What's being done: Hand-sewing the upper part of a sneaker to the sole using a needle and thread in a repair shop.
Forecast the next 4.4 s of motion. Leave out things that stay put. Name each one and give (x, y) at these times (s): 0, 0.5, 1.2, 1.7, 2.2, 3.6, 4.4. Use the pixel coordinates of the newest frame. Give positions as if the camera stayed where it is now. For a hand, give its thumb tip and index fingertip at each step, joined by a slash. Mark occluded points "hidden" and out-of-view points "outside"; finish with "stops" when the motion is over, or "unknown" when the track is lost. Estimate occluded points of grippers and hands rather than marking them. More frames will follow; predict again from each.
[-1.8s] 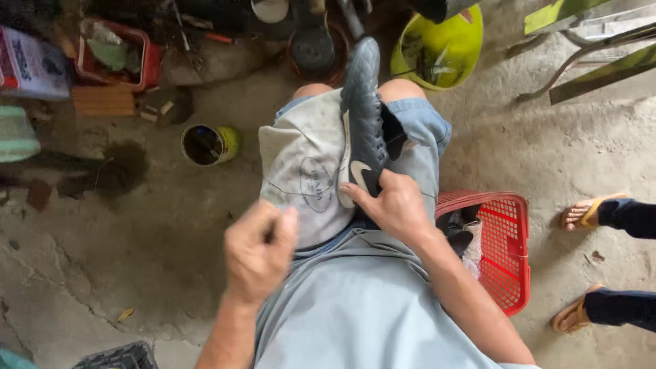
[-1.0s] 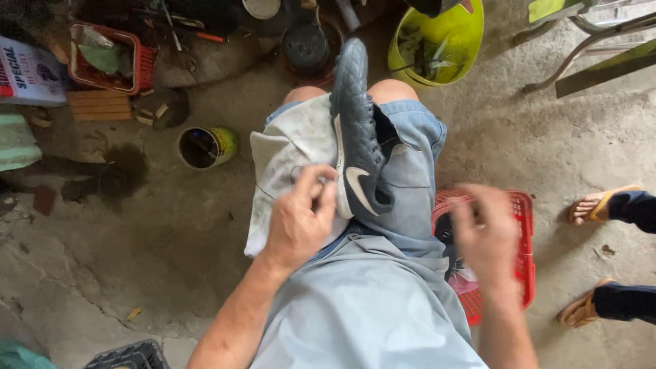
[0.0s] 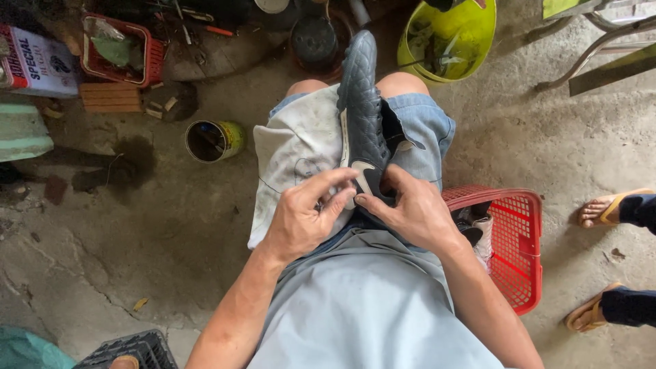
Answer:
black sneaker with white swoosh: (362, 119) (362, 119) (366, 123) (366, 123) (366, 123) (365, 123) (373, 109)
wooden-handled sewing awl: (321, 203) (287, 195) (73, 271) hidden hidden (286, 206) (293, 207)
thin black thread: (352, 178) (353, 178) (323, 171) (326, 171) (327, 172) (316, 177) (307, 178)
left hand: (358, 188)/(363, 173) (331, 167)/(345, 129) (77, 238)/(63, 229) (306, 186)/(307, 173) (258, 197)/(260, 183) (297, 208)/(298, 187) (302, 206)/(311, 186)
right hand: (363, 200)/(383, 194) (364, 199)/(378, 190) (400, 186)/(412, 191) (480, 201)/(466, 229) (465, 161)/(450, 177) (358, 211)/(368, 195) (360, 193)/(369, 194)

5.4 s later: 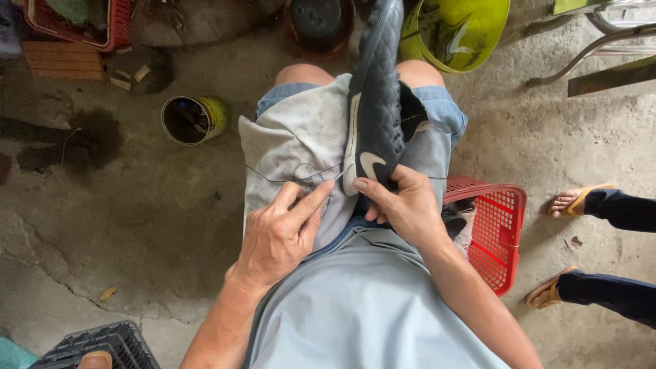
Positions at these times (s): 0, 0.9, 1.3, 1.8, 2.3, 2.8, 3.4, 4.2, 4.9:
black sneaker with white swoosh: (376, 105) (380, 105) (378, 105) (379, 102) (377, 97) (372, 104) (365, 125) (369, 117) (374, 119)
wooden-handled sewing awl: (313, 192) (314, 194) (316, 192) (320, 180) (333, 170) (322, 175) (308, 182) (304, 179) (300, 176)
thin black thread: (305, 172) (305, 172) (305, 172) (305, 172) (305, 172) (305, 172) (317, 200) (323, 185) (328, 172)
left hand: (316, 205)/(334, 189) (312, 206)/(333, 190) (311, 205)/(335, 189) (326, 190)/(352, 169) (336, 179)/(356, 166) (330, 176)/(340, 164) (315, 183)/(314, 185) (323, 178)/(322, 184) (343, 189)/(298, 184)
right hand: (359, 182)/(363, 182) (363, 184)/(366, 182) (360, 183)/(362, 184) (365, 177)/(361, 170) (367, 178)/(361, 162) (398, 186)/(391, 180) (408, 187)/(406, 179) (372, 178)/(364, 166) (382, 176)/(374, 163)

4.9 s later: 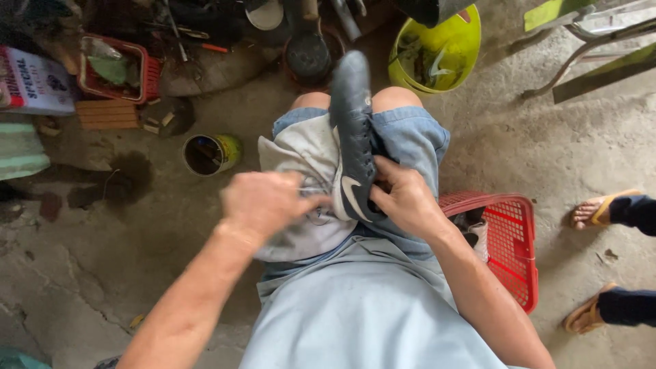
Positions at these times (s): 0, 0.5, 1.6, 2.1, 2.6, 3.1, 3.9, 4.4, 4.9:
wooden-handled sewing awl: (290, 191) (286, 209) (297, 241) (306, 212) (313, 185) hidden hidden hidden (336, 226)
thin black thread: (319, 188) (319, 192) (312, 196) (322, 203) (348, 202) (346, 198) (327, 188) (336, 185) (299, 211)
left hand: (328, 200)/(289, 198) (324, 216)/(295, 219) (320, 226)/(301, 253) (305, 193)/(298, 173) (332, 187)/(332, 185) (325, 181)/(324, 182) (57, 268)/(59, 287) (323, 194)/(325, 183) (341, 203)/(344, 203)
right hand: (368, 188)/(359, 176) (427, 174)/(430, 176) (339, 206)/(383, 138) (373, 190)/(391, 205) (437, 208)/(436, 191) (376, 191)/(372, 184) (413, 203)/(429, 214) (419, 200)/(414, 219) (434, 192)/(435, 209)

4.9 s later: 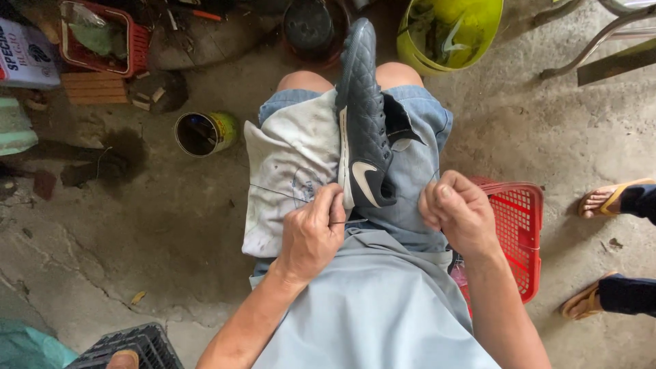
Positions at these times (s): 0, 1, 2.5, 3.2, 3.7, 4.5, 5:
black sneaker with white swoosh: (364, 117) (357, 112) (363, 96) (346, 123) (346, 126) (353, 123) (356, 125)
wooden-handled sewing awl: (334, 220) (297, 219) (312, 176) (290, 187) (296, 189) (274, 193) (260, 196)
thin black thread: (297, 196) (298, 174) (298, 174) (305, 196) (315, 195) (330, 183) (303, 172)
left hand: (340, 196)/(343, 196) (303, 233)/(314, 213) (322, 182)/(342, 162) (286, 190)/(289, 196) (309, 193)/(300, 194) (314, 187)/(312, 192) (310, 203)/(260, 202)
right hand: (442, 186)/(443, 204) (356, 189)/(365, 188) (355, 182)/(354, 177) (387, 189)/(385, 185) (363, 183)/(354, 172) (365, 190)/(355, 165) (365, 184)/(359, 163)

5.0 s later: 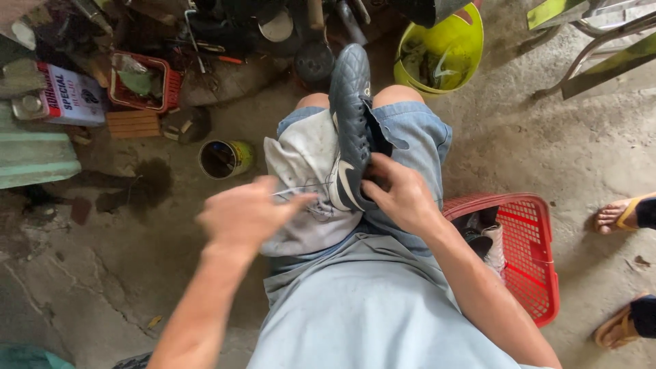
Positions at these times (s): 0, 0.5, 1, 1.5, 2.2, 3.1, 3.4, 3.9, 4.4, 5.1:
wooden-handled sewing awl: (271, 195) (288, 207) (307, 210) (293, 250) (309, 218) (103, 292) (164, 271) (252, 242) (327, 216) (311, 216)
thin black thread: (313, 190) (329, 199) (335, 198) (316, 209) (318, 205) (323, 198) (323, 198) (318, 193) (308, 205) (314, 194)
left hand: (314, 199)/(271, 203) (324, 200)/(310, 205) (330, 201)/(332, 200) (309, 234)/(291, 261) (316, 221)/(310, 209) (69, 265)/(81, 287) (83, 255)/(91, 255) (332, 197)/(336, 194) (335, 198)/(342, 197) (312, 224)/(328, 206)
right hand: (364, 183)/(357, 164) (420, 172)/(431, 165) (340, 204)/(358, 145) (338, 208)/(368, 143) (391, 191)/(418, 204) (396, 202)/(411, 204) (457, 195)/(470, 204) (474, 184)/(467, 198) (452, 183)/(452, 195) (346, 204)/(350, 199)

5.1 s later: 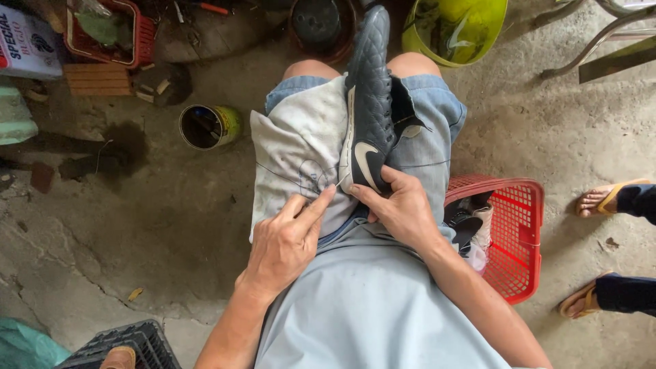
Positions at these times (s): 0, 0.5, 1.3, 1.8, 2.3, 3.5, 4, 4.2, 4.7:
black sneaker with white swoosh: (369, 105) (370, 100) (375, 62) (370, 80) (357, 84) (359, 102) (364, 105) (370, 104) (375, 104)
wooden-handled sewing awl: (317, 203) (310, 200) (319, 163) (313, 165) (305, 163) hidden (265, 189) (242, 205) (277, 207)
thin black thread: (310, 176) (310, 176) (310, 176) (310, 176) (315, 185) (325, 180) (305, 173) stops
left hand: (317, 212)/(336, 193) (309, 209)/(333, 188) (325, 167)/(348, 148) (320, 168)/(343, 158) (313, 169)/(316, 162) (328, 173)/(313, 173) (317, 197)/(263, 201) (288, 209)/(246, 206) (320, 193)/(314, 199)
right hand: (353, 190)/(357, 184) (354, 185)/(360, 187) (360, 154)/(360, 156) (358, 167)/(365, 171) (405, 161)/(401, 159) (364, 160)/(352, 139) (374, 164)/(364, 143) (382, 164)/(397, 171) (387, 190)/(420, 137)

